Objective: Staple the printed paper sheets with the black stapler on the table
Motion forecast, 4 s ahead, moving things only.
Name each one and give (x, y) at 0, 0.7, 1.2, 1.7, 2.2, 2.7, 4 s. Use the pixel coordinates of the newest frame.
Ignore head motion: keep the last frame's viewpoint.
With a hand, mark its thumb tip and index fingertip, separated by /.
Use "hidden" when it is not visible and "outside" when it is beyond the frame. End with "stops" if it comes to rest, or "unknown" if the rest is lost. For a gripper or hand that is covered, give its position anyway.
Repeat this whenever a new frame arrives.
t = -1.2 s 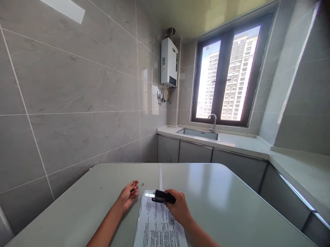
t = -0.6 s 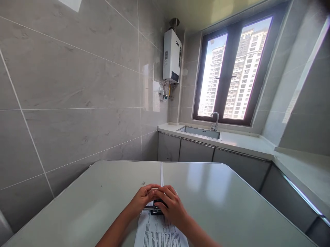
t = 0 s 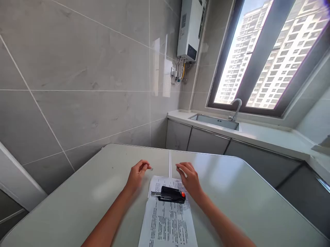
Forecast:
black stapler with orange button: (171, 195) (171, 195) (171, 195) (171, 195) (171, 195) (171, 195) (173, 186)
small strip of staples: (178, 168) (191, 173) (188, 172) (188, 170) (188, 172) (187, 169) (187, 169)
small strip of staples: (151, 169) hidden hidden (149, 166) (154, 175) (156, 179) (161, 183)
left hand: (148, 166)/(151, 165) (151, 174)/(152, 173) (150, 173)/(152, 175) (148, 169)/(151, 168) (155, 176)/(156, 174) (158, 179)/(159, 181) (160, 182)/(161, 184)
right hand: (180, 169)/(175, 167) (192, 174)/(192, 175) (190, 173)/(187, 173) (190, 173)/(188, 169) (190, 173)/(188, 171) (191, 171)/(188, 168) (174, 188)/(171, 180)

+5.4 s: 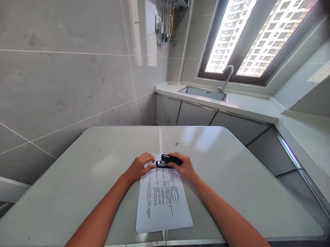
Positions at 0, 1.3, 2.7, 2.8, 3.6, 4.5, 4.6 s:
black stapler with orange button: (170, 161) (179, 167) (175, 168) (178, 166) (153, 167) (186, 172) (186, 172)
printed paper sheets: (162, 193) (158, 183) (159, 183) (160, 183) (158, 185) (190, 186) (190, 186)
left hand: (155, 167)/(155, 165) (160, 179)/(170, 174) (158, 175)/(169, 174) (158, 175)/(169, 174) (132, 145)/(134, 146) (125, 143)/(125, 152) (126, 143)/(126, 150)
right hand: (169, 164)/(168, 157) (179, 169)/(170, 163) (178, 169)/(165, 166) (178, 169)/(169, 162) (155, 170)/(155, 169) (198, 149)/(201, 155) (198, 149)/(201, 155)

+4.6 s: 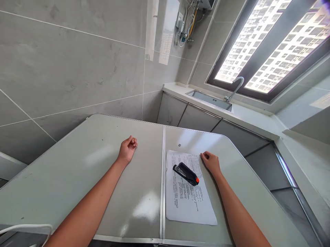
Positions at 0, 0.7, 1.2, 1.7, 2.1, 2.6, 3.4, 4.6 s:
black stapler with orange button: (186, 174) (186, 174) (186, 174) (186, 174) (186, 174) (186, 174) (185, 174) (139, 174)
printed paper sheets: (188, 187) (188, 187) (188, 187) (188, 187) (188, 187) (188, 187) (188, 189) (138, 193)
left hand: (133, 136)/(132, 143) (134, 137)/(137, 137) (134, 137)/(138, 136) (135, 139)/(133, 145) (138, 141)/(134, 145) (135, 148)/(131, 141) (126, 140)/(126, 136) (121, 139)/(119, 138)
right hand: (201, 153)/(203, 159) (200, 154)/(202, 158) (200, 154)/(202, 158) (200, 154)/(202, 158) (200, 155)/(202, 158) (201, 154)/(202, 159) (189, 179)/(177, 168) (142, 169)/(138, 163)

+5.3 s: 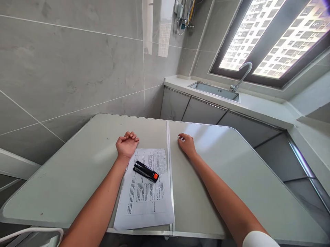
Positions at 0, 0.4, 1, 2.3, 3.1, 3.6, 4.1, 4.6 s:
black stapler with orange button: (146, 172) (146, 172) (146, 172) (146, 172) (146, 172) (146, 172) (163, 163) (170, 152)
printed paper sheets: (145, 187) (145, 187) (145, 187) (149, 183) (161, 178) (166, 176) stops
small strip of staples: (181, 139) (152, 132) (147, 135) stops
left hand: (126, 139)/(126, 139) (128, 137)/(127, 139) (137, 136)/(136, 138) (151, 144)/(153, 143) (152, 151)/(155, 153) (154, 152)/(156, 153) (154, 152)/(156, 152) (152, 149)/(156, 151)
right hand: (179, 140)/(177, 137) (151, 134)/(149, 130) (159, 135)/(155, 135) (167, 163)/(163, 161) (177, 160)/(174, 160) (180, 161)/(179, 161) (171, 164)/(172, 160) (174, 155)/(174, 150)

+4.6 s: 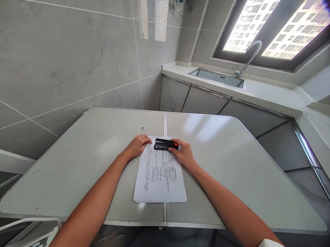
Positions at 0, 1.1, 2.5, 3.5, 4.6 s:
black stapler with orange button: (166, 145) (164, 146) (166, 146) (162, 152) (163, 153)
small strip of staples: hidden hidden hidden (157, 145) (170, 135)
left hand: (147, 142)/(152, 145) (157, 151)/(154, 148) (149, 138)/(153, 137) (157, 146)/(158, 144) (150, 137)/(152, 139)
right hand: (170, 148)/(170, 143) (176, 142)/(174, 144) (172, 153)/(164, 152) (162, 159)/(158, 147) (175, 144)/(171, 137)

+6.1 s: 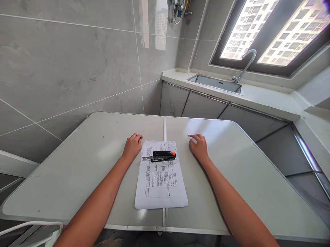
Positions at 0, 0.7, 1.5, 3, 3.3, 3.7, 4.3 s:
black stapler with orange button: (163, 156) (162, 157) (167, 150) (170, 149) (165, 158) (186, 139) (187, 156)
small strip of staples: hidden (143, 140) (151, 140) hidden hidden hidden hidden
left hand: (139, 140)/(144, 138) (142, 137)/(142, 137) (151, 142)/(149, 140) (155, 150)/(155, 148) (160, 159)/(160, 153) (163, 161)/(165, 152) (161, 158)/(163, 150)
right hand: (191, 140)/(188, 137) (166, 160)/(162, 149) (172, 152)/(169, 146) (174, 151)/(172, 145) (169, 159)/(166, 153) (188, 141)/(187, 136) (186, 160)/(178, 150)

